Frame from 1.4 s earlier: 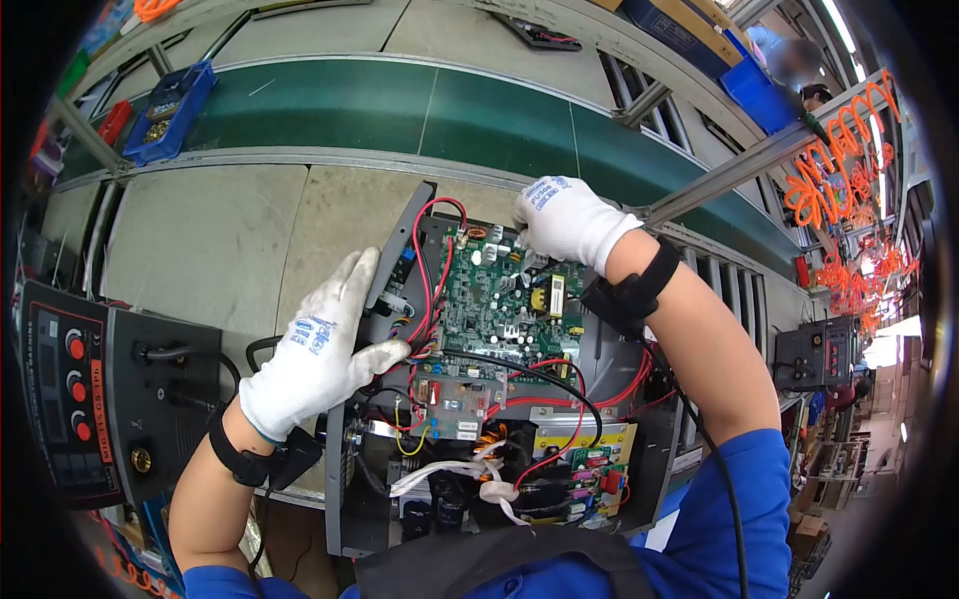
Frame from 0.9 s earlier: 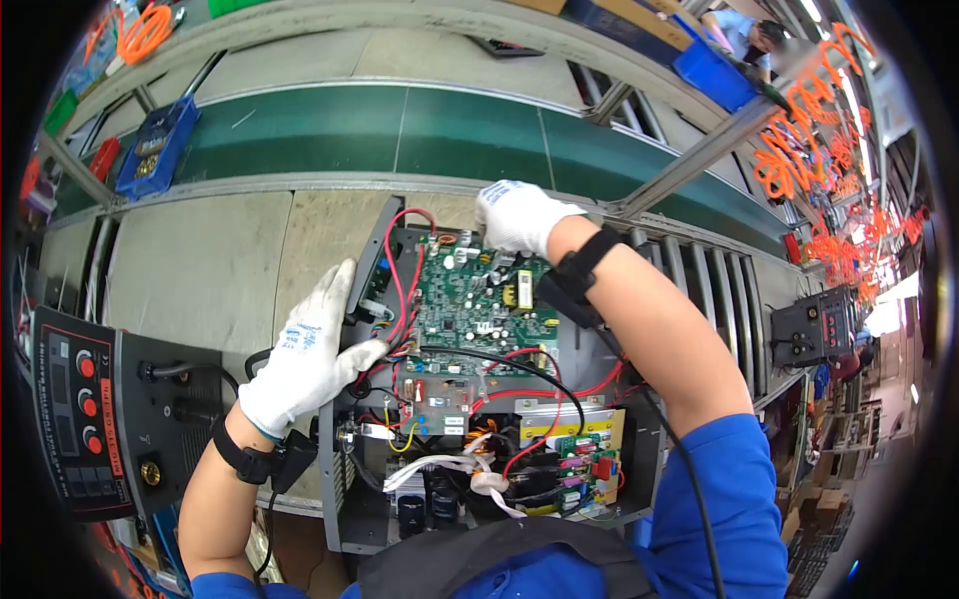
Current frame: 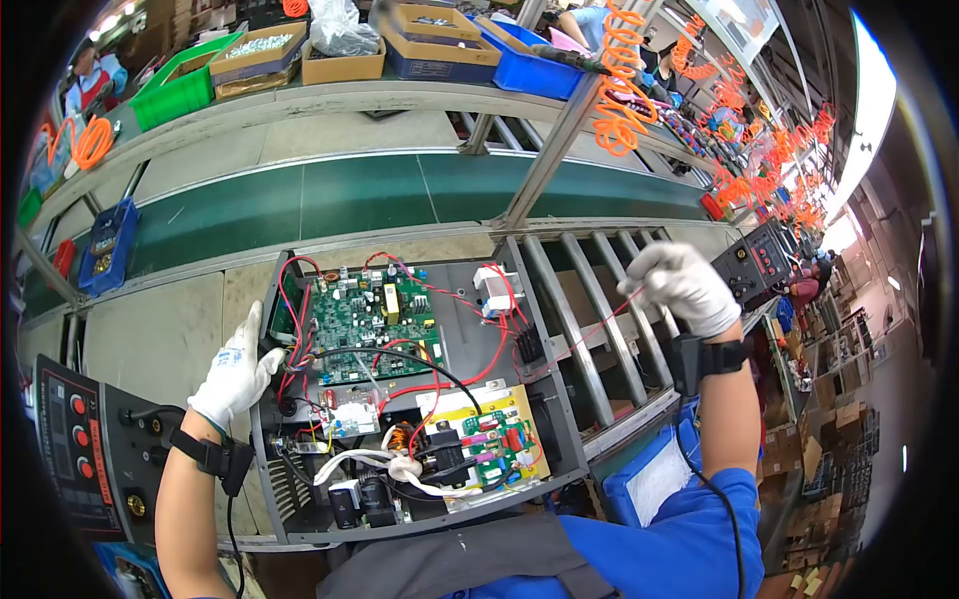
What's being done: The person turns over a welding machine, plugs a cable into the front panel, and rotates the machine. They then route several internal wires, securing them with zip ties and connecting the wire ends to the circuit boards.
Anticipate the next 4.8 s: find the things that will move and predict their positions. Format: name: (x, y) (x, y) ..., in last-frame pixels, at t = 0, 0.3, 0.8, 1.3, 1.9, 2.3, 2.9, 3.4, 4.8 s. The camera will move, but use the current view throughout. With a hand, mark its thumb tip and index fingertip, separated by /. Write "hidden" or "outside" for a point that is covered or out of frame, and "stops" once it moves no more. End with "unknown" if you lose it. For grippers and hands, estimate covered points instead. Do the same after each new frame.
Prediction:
thin red and black wire with connector: (602, 317) (594, 241) (418, 287) (397, 257) (378, 268) (377, 274) (383, 261) (429, 253) (429, 253)
left hand: (274, 357)/(253, 302) (277, 340)/(257, 285) (356, 221)/(372, 192) (269, 338)/(246, 287) (280, 369)/(251, 312) (278, 367)/(251, 312) (275, 359)/(254, 310) (271, 365)/(254, 314) (209, 321)/(223, 337)
right hand: (649, 283)/(631, 275) (655, 229)/(601, 186) (374, 225)/(376, 227) (386, 257)/(383, 253) (372, 268)/(369, 263) (377, 260)/(373, 259) (375, 267)/(380, 256) (509, 262)/(520, 250) (485, 254)/(484, 219)

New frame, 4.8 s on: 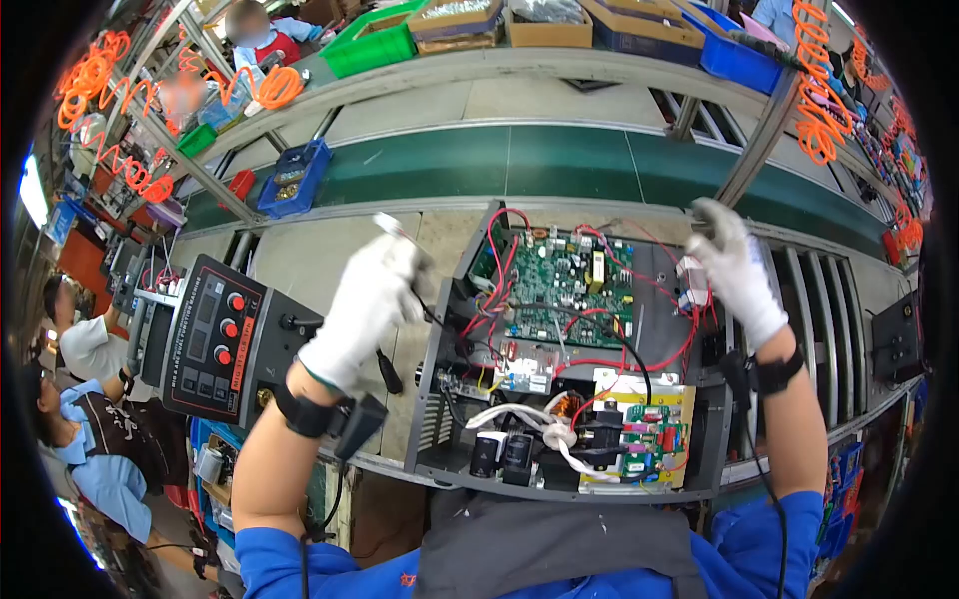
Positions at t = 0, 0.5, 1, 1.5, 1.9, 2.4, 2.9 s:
black cable with white connector: (424, 305) (539, 325) (529, 306) (530, 303) (524, 303) (490, 314) (490, 314)
left hand: (415, 248)/(424, 266) (538, 331)/(535, 315) (539, 325)/(539, 316) (516, 328)/(519, 326) (515, 333)/(518, 330) (467, 294)/(448, 265) (461, 311)/(455, 315)
right hand: (697, 241)/(699, 205) (559, 330)/(555, 311) (662, 274)/(653, 248) (749, 259)/(736, 240) (788, 238)/(773, 224) (732, 261)/(733, 257) (702, 258)/(710, 274)

